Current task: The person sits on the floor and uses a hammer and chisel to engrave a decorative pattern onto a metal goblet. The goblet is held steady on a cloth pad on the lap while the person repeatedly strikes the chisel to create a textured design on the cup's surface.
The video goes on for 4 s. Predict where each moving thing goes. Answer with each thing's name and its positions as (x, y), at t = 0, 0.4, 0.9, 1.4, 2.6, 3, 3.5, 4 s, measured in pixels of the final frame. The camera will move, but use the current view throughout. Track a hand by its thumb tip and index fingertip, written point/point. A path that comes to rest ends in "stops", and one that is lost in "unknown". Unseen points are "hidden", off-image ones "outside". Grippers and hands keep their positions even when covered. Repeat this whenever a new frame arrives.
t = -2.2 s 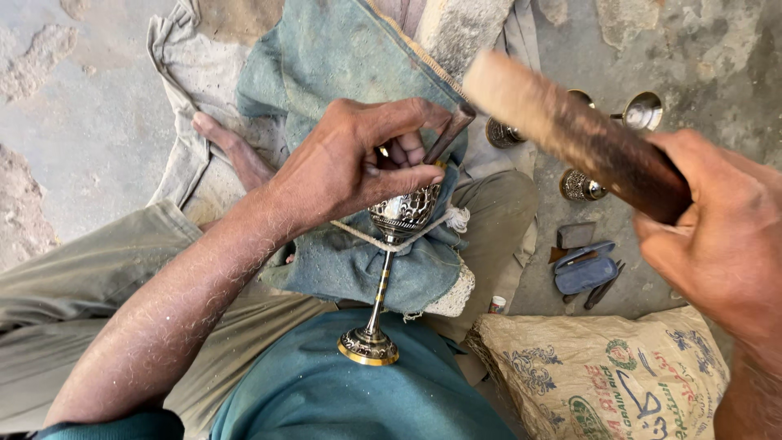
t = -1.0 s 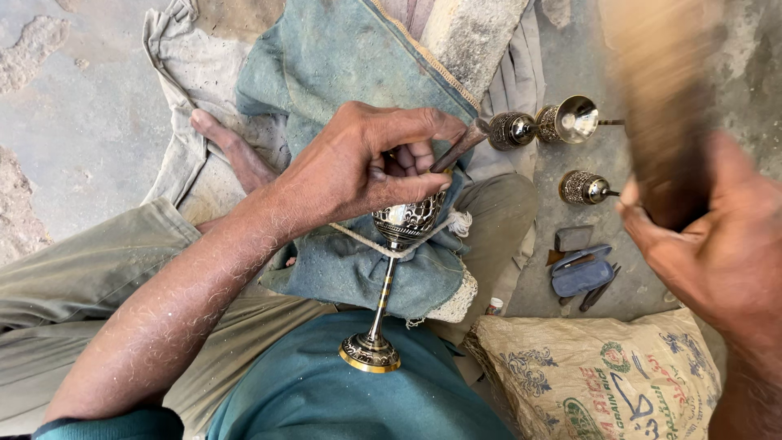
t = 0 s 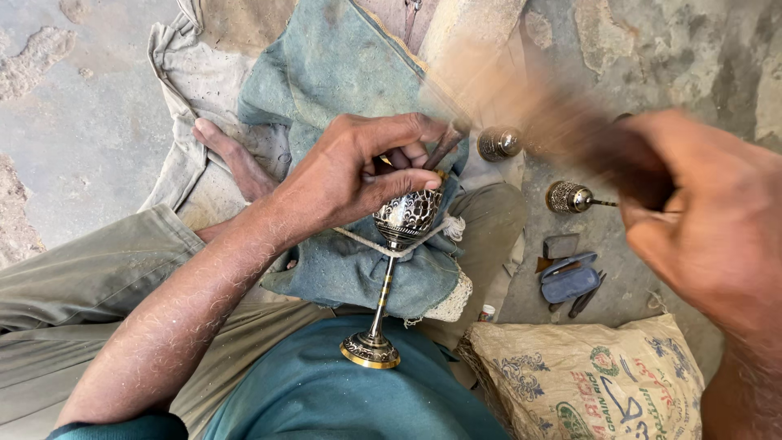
wooden mallet stick: (568, 128) (582, 133) (733, 139) (585, 124) (469, 371) (469, 371) (469, 371) (449, 316)
metal chisel: (444, 147) (446, 147) (453, 138) (441, 160) hidden outside (388, 275) (448, 222)
engraved metal goblet: (396, 242) (394, 244) (396, 242) (395, 249) (401, 259) (396, 270) stops
left hand: (436, 187)/(449, 137) (435, 189)/(448, 135) (446, 179)/(453, 129) (441, 189)/(438, 161) (410, 370)/(413, 352) outside (390, 320)/(388, 283) (431, 232)/(461, 209)
right hand: (635, 176)/(650, 139) (656, 182)/(650, 146) (635, 177)/(662, 130) (634, 201)/(643, 171) (464, 370)/(477, 341) (479, 358)/(491, 327) (487, 343)/(503, 306) (424, 312)/(440, 261)

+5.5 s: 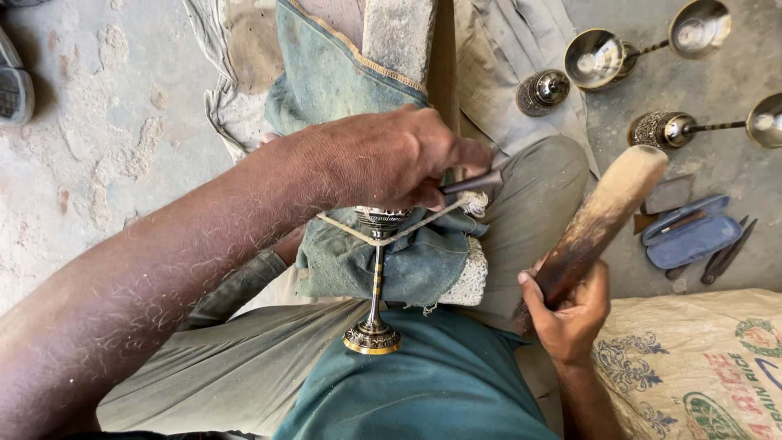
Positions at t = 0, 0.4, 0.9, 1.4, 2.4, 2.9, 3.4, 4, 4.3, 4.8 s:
wooden mallet stick: (593, 232) (536, 215) (594, 225) (535, 231) (602, 228) (565, 228) (646, 345) (645, 79) (608, 56) (600, 35)
metal chisel: (468, 183) (466, 184) (467, 189) (471, 189) (468, 190) (468, 194) (424, 119) (406, 116) (419, 116) (423, 114)
left hand: (442, 208)/(488, 163) (441, 214)/(482, 179) (441, 221)/(485, 185) (448, 214)/(490, 179) (442, 217)/(485, 185) (441, 216)/(488, 181) (416, 167)/(432, 117) (405, 162)/(414, 100) (411, 165)/(426, 91) (413, 162)/(429, 91)
right hand: (522, 278)/(552, 256) (514, 273)/(526, 248) (521, 270)/(538, 246) (521, 279)/(533, 252) (524, 277)/(541, 250) (528, 276)/(545, 261) (532, 306)/(561, 293) (549, 199)/(574, 181) (583, 162)/(599, 135) (562, 148)/(574, 101)

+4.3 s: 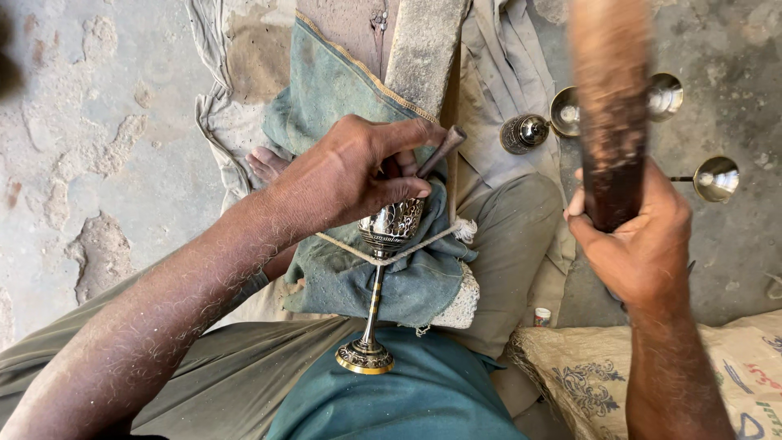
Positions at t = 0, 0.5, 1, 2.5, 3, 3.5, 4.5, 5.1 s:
wooden mallet stick: (612, 128) (621, 117) (600, 110) (553, 113) (580, 78) (580, 78) (516, 104) (568, 101)
metal chisel: (439, 154) (443, 154) (445, 158) (414, 142) (413, 139) (410, 135) (415, 134) (418, 139)
left hand: (426, 198)/(447, 133) (429, 195)/(451, 134) (432, 195)/(454, 136) (417, 184)/(413, 135) (415, 178)/(399, 151) (416, 179)/(407, 134) (415, 177)/(418, 122) (411, 179)/(418, 127)
right hand: (573, 207)/(589, 186) (559, 195)/(573, 156) (551, 189)/(562, 137) (613, 186)/(628, 141) (602, 155)/(612, 110) (605, 149)/(622, 102) (595, 168)/(594, 122) (609, 170)/(625, 125)

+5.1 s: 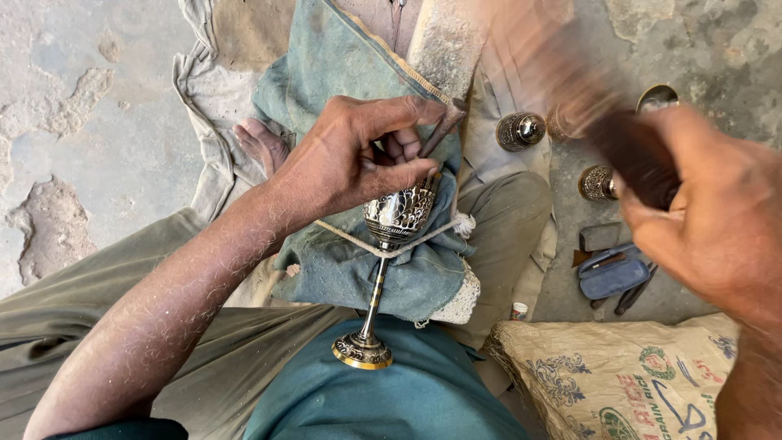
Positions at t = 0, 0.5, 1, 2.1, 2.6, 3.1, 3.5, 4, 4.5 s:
wooden mallet stick: (586, 110) (533, 97) (699, 103) (551, 126) (606, 114) (608, 128) (677, 134) (694, 171) (578, 167)
metal chisel: (439, 132) (417, 125) (430, 122) (423, 130) (426, 133) (433, 131) (427, 133) (453, 143) (457, 147)
left hand: (427, 172)/(440, 119) (419, 171)/(412, 122) (424, 168)/(423, 121) (424, 171)/(424, 123) (422, 169)/(425, 124) (426, 171)/(420, 136) (427, 172)/(415, 139) (447, 176)/(454, 135) (442, 185)/(460, 134)
right hand: (617, 182)/(638, 140) (649, 153)/(645, 100) (630, 138)/(686, 74) (604, 189)/(600, 117) (592, 188)/(605, 115) (599, 188)/(620, 108) (609, 186)/(628, 111) (637, 181)/(685, 114) (551, 241)/(572, 197)

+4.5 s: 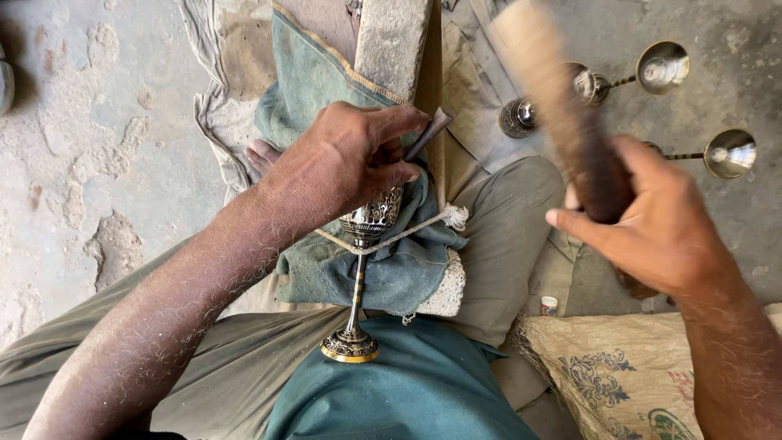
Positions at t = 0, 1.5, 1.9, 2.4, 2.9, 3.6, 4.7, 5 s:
wooden mallet stick: (577, 134) (541, 146) (547, 152) (630, 140) (587, 160) (643, 143) (581, 171) (565, 167)
metal chisel: (425, 137) (431, 137) (432, 136) (423, 138) (434, 142) (437, 136) stops
left hand: (416, 178)/(426, 124) (414, 174)/(438, 116) (412, 175)/(438, 116) (414, 178)/(428, 122) (413, 174)/(433, 124) (422, 174)/(434, 123) (423, 172)/(436, 119) (424, 171)/(443, 116)
right hand: (558, 221)/(576, 170) (568, 230)/(582, 186) (570, 228)/(591, 185) (573, 213)/(609, 171) (553, 236)/(572, 209) (559, 211)/(586, 196) (565, 233)/(584, 217) (559, 235)/(580, 212)

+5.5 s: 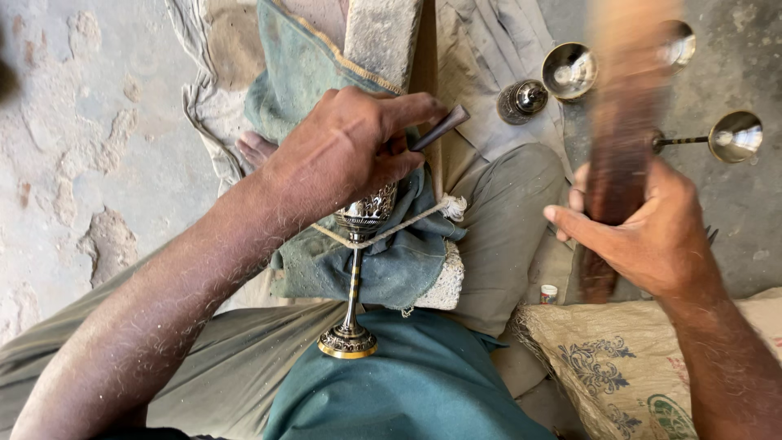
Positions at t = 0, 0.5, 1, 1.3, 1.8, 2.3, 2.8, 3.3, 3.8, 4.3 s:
wooden mallet stick: (621, 141) (613, 146) (633, 163) (649, 180) (564, 224) (591, 179) (585, 191) (698, 167) (599, 160) (691, 183)
metal chisel: (439, 130) (441, 132) (451, 136) (466, 149) (407, 161) (412, 173) (417, 186) (421, 155) (426, 164) (445, 150)
left hand: (419, 163)/(444, 106) (418, 165)/(441, 118) (425, 165)/(453, 115) (435, 136)/(440, 136) (397, 198)/(399, 161) (396, 204)/(424, 154) (397, 212)/(432, 171) (405, 190)/(427, 135) (412, 195)/(445, 141) (420, 181)/(462, 119)
right hand: (556, 226)/(567, 195) (550, 224)/(570, 215) (543, 224)/(559, 209) (548, 220)/(558, 217) (539, 259)/(551, 223) (589, 239)/(603, 214) (588, 238)/(599, 210) (585, 244)/(607, 224) (605, 216)/(612, 189) (572, 246)/(595, 217)

